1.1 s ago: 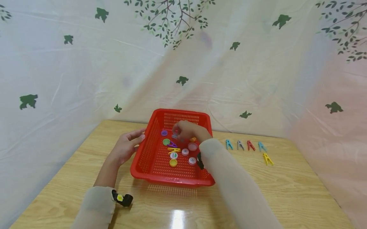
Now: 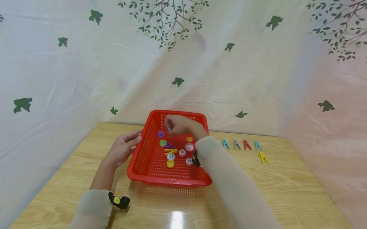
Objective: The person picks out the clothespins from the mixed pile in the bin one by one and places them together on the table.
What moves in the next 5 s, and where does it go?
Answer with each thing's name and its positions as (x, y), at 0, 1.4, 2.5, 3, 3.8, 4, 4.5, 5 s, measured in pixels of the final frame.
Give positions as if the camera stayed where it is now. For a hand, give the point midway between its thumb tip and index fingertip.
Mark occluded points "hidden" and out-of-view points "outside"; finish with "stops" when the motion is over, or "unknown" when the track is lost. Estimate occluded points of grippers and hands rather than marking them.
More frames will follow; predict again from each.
light blue clothespin: (169, 128) (181, 119) (212, 132) (222, 139) (234, 148) (238, 150) (247, 153) (249, 154)
right hand: (167, 132) (182, 122) (212, 134) (223, 142) (232, 150) (234, 152) (245, 154) (247, 155)

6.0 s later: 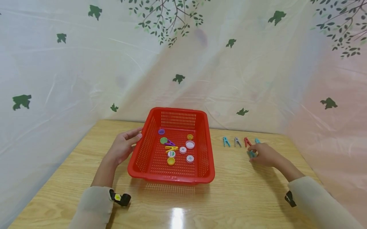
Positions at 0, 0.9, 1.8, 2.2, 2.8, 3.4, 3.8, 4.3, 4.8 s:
right hand: (249, 156) (247, 149) (227, 132) (217, 130) (198, 132) (184, 138) (179, 141) (176, 145) (175, 147)

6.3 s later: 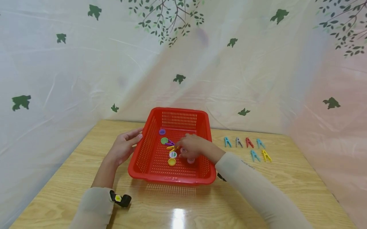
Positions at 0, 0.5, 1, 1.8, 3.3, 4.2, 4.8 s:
yellow clothespin: (171, 148) (171, 149) (175, 148) (179, 149) (179, 149) (178, 148) (174, 141)
right hand: (177, 153) (176, 153) (177, 155) (177, 152) (177, 151) (176, 149) (176, 144)

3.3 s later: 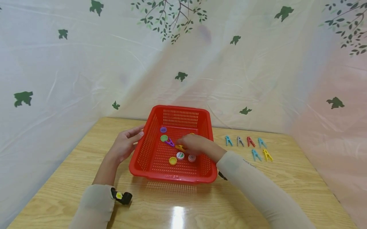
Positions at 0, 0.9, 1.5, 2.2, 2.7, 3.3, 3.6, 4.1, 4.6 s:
yellow clothespin: (180, 148) (179, 146) (175, 139) (179, 135) (184, 133) (196, 131) (204, 131) (219, 132) (231, 138)
right hand: (178, 150) (177, 148) (178, 142) (181, 137) (186, 136) (197, 134) (205, 134) (220, 135) (232, 141)

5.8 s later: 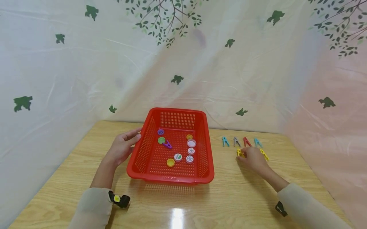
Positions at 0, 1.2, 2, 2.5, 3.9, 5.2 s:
right hand: (239, 158) (238, 156) (226, 133) (211, 122) (171, 119) (164, 142)

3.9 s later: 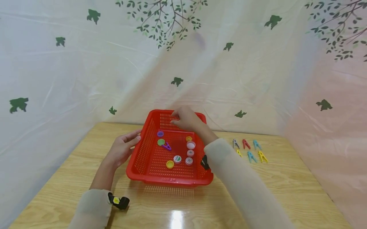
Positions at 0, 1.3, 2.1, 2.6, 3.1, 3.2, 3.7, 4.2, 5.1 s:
right hand: (171, 121) (164, 143) (166, 148) (167, 147) (169, 148) (169, 149) (168, 150) (168, 151) (165, 148)

